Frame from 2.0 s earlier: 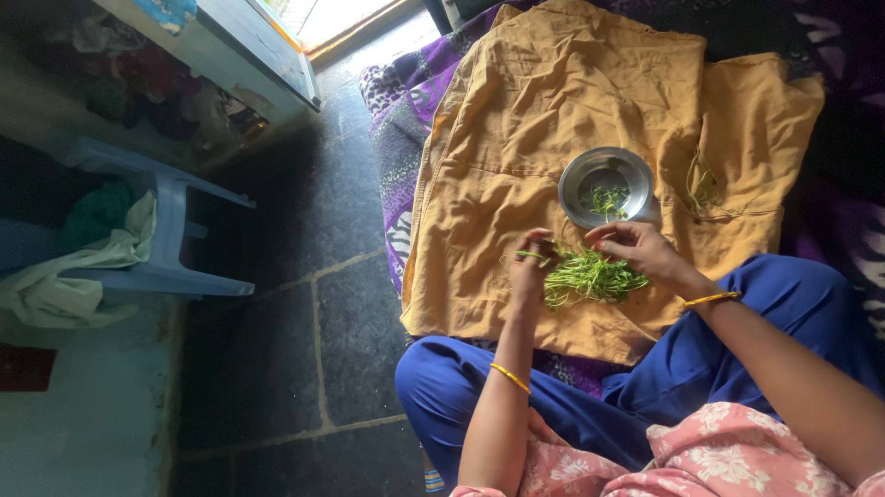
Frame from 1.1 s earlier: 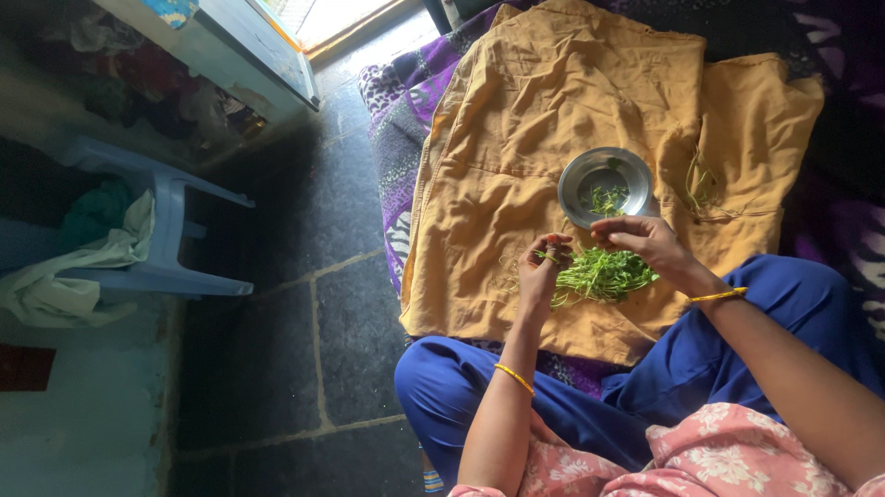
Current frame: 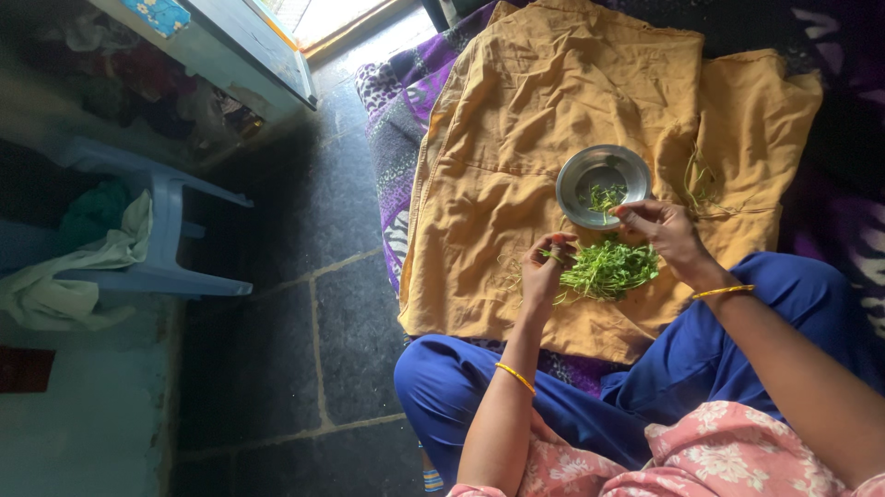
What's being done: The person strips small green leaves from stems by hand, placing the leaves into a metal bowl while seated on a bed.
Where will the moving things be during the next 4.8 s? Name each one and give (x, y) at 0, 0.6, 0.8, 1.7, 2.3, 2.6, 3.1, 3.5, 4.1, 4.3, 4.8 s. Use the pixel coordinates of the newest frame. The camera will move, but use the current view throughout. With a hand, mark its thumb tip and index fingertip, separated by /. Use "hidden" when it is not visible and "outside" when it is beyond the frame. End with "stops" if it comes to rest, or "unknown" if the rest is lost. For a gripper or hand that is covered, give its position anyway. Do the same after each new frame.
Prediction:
leafy green sprig: (553, 254) (562, 253) (563, 253) (565, 252) (571, 246) (574, 250) (579, 247) (580, 251) (581, 235) (658, 196) hidden
left hand: (560, 237)/(574, 238) (571, 236)/(585, 236) (572, 236)/(585, 236) (572, 245)/(578, 239) (565, 236)/(571, 218) (564, 235)/(581, 230) (560, 234)/(573, 221) (565, 243)/(557, 222) (581, 231)/(580, 222) (657, 194)/(657, 191) (569, 232)/(564, 218)
right hand: (627, 213)/(618, 212) (636, 201)/(611, 204) (644, 195)/(616, 197) (606, 225)/(594, 215) (588, 252)/(568, 240) (587, 265)/(570, 256) (588, 259)/(579, 264) (589, 266)/(578, 266) (583, 280)/(579, 286) (583, 277)/(580, 280) (579, 259)/(572, 262)

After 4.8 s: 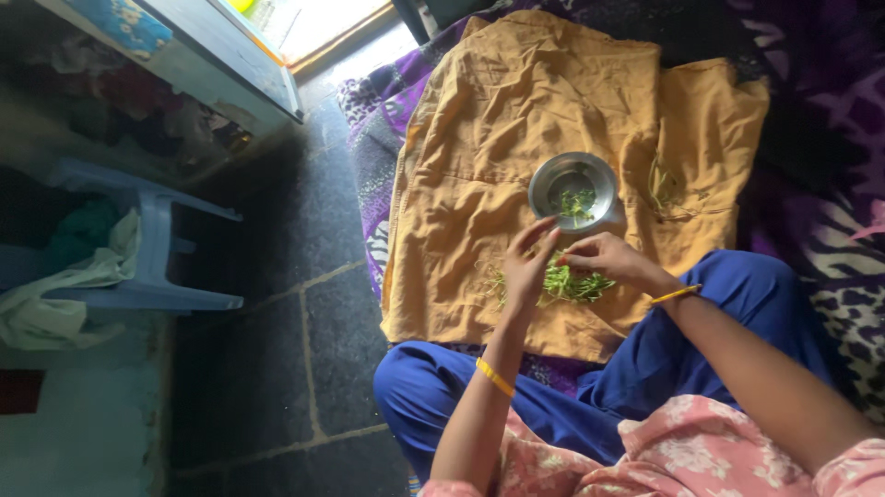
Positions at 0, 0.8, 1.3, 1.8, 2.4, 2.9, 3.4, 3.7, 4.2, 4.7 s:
leafy green sprig: (556, 260) (572, 252) (556, 248) (554, 245) (556, 251) stops
left hand: (555, 235)/(551, 222) (565, 248)/(574, 241) (535, 240)/(541, 233) (536, 240)/(543, 233) (541, 241)/(547, 236) (551, 243)/(557, 241) stops
right hand: (566, 261)/(560, 264) (583, 254)/(575, 259) (591, 245)/(581, 240) (590, 235)/(576, 231) (580, 261)/(569, 259) (583, 267)/(571, 263) (587, 257)/(580, 262) (602, 228)/(590, 220) (621, 213)/(612, 204) (607, 221)/(599, 215)

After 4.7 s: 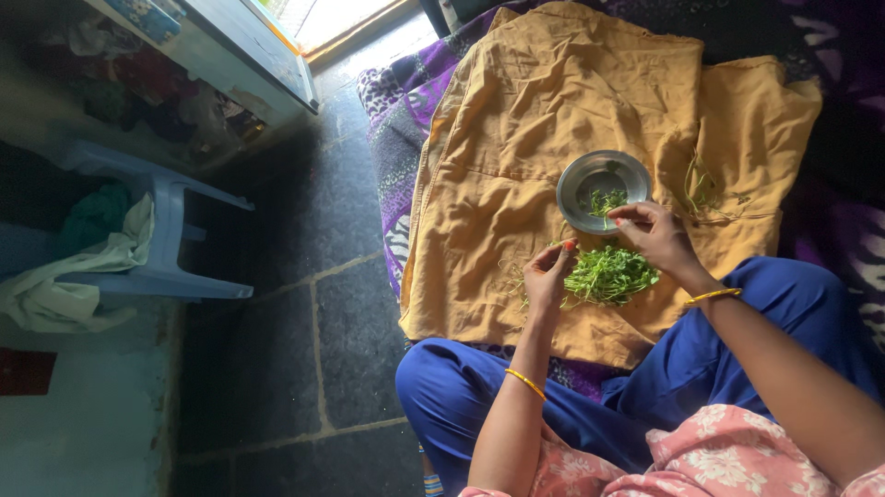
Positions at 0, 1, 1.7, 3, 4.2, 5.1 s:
left hand: (567, 245)/(571, 241) (573, 246)/(575, 241) (571, 246)/(575, 244) (588, 262)/(587, 252) (576, 251)/(578, 247) (572, 247)/(575, 248)
right hand: (620, 221)/(612, 214) (594, 261)/(585, 258) (592, 266)/(582, 256) (602, 260)/(595, 255) (606, 245)/(591, 234) (630, 209)/(617, 213)

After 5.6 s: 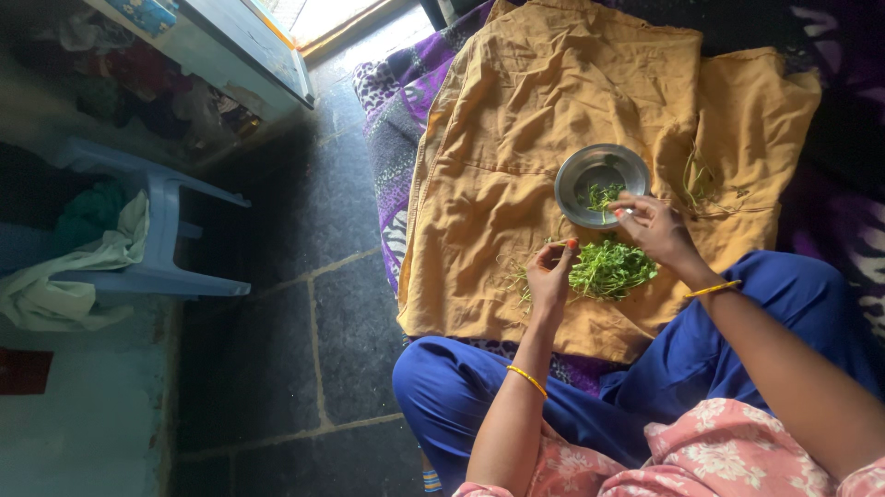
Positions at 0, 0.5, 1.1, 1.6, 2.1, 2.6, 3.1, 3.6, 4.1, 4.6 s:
left hand: (572, 242)/(575, 242) (572, 243)/(573, 239) (576, 244)/(576, 237) (577, 243)/(576, 243) (578, 246)/(579, 241) (577, 245)/(577, 246) (578, 246)/(578, 245) (579, 246)/(578, 245) (588, 253)/(584, 254) (578, 249)/(577, 251)
right hand: (620, 212)/(613, 205) (593, 250)/(581, 238) (594, 255)/(586, 247) (591, 253)/(590, 248) (591, 252)/(587, 249) (592, 254)/(588, 246) (591, 255)/(589, 246) (590, 257)/(587, 250) (599, 257)/(591, 251) (604, 236)/(594, 227)

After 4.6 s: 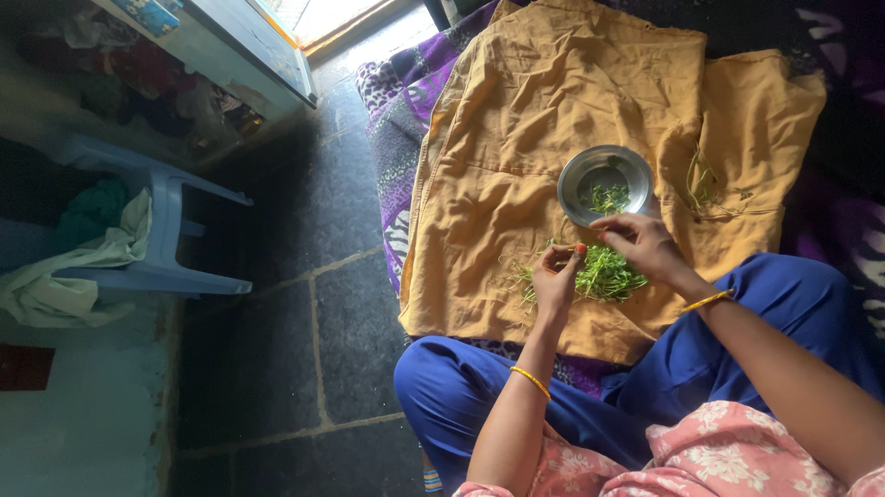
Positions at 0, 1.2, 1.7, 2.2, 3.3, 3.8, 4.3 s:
right hand: (607, 237)/(596, 227) (610, 220)/(608, 210) (597, 246)/(587, 241) (596, 260)/(585, 252) (592, 255)/(586, 251) (596, 257)/(586, 249) (596, 253)/(593, 247)

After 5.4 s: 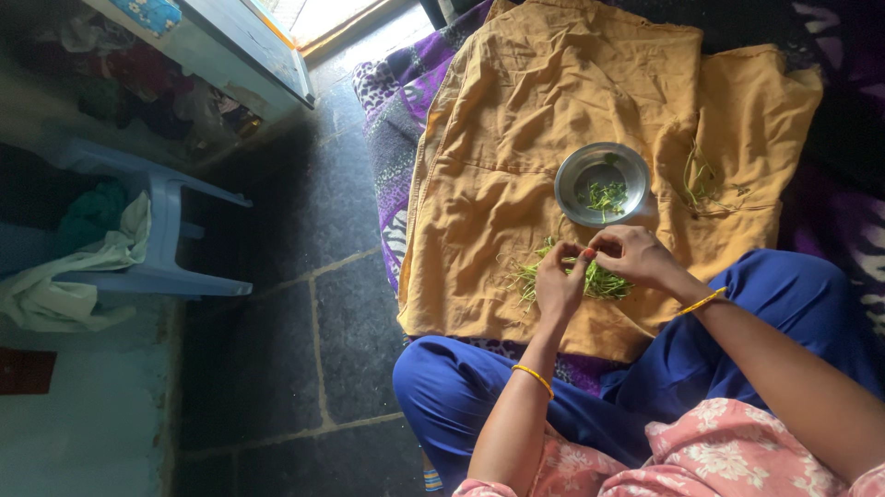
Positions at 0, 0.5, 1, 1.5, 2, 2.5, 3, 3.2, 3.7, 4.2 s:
leafy green sprig: (581, 254) (578, 251) (578, 248) (580, 252) (582, 255) (579, 253) (558, 238) (558, 237) (574, 243) (578, 245)
left hand: (590, 249)/(582, 253) (587, 248)/(579, 248) (578, 245)/(577, 243) (582, 247)/(582, 250) (588, 255)/(593, 257) (587, 257)/(594, 255) (555, 239)/(564, 243) (556, 237)/(562, 241) (578, 244)/(581, 246) (577, 243)/(580, 245)
right hand: (595, 256)/(594, 247) (602, 246)/(592, 239) (595, 250)/(588, 250) (595, 255)/(591, 258) (596, 264)/(594, 267) (594, 256)/(591, 262) (623, 201)/(612, 183) (610, 211)/(602, 194) (591, 242)/(590, 236) (588, 252)/(591, 237)

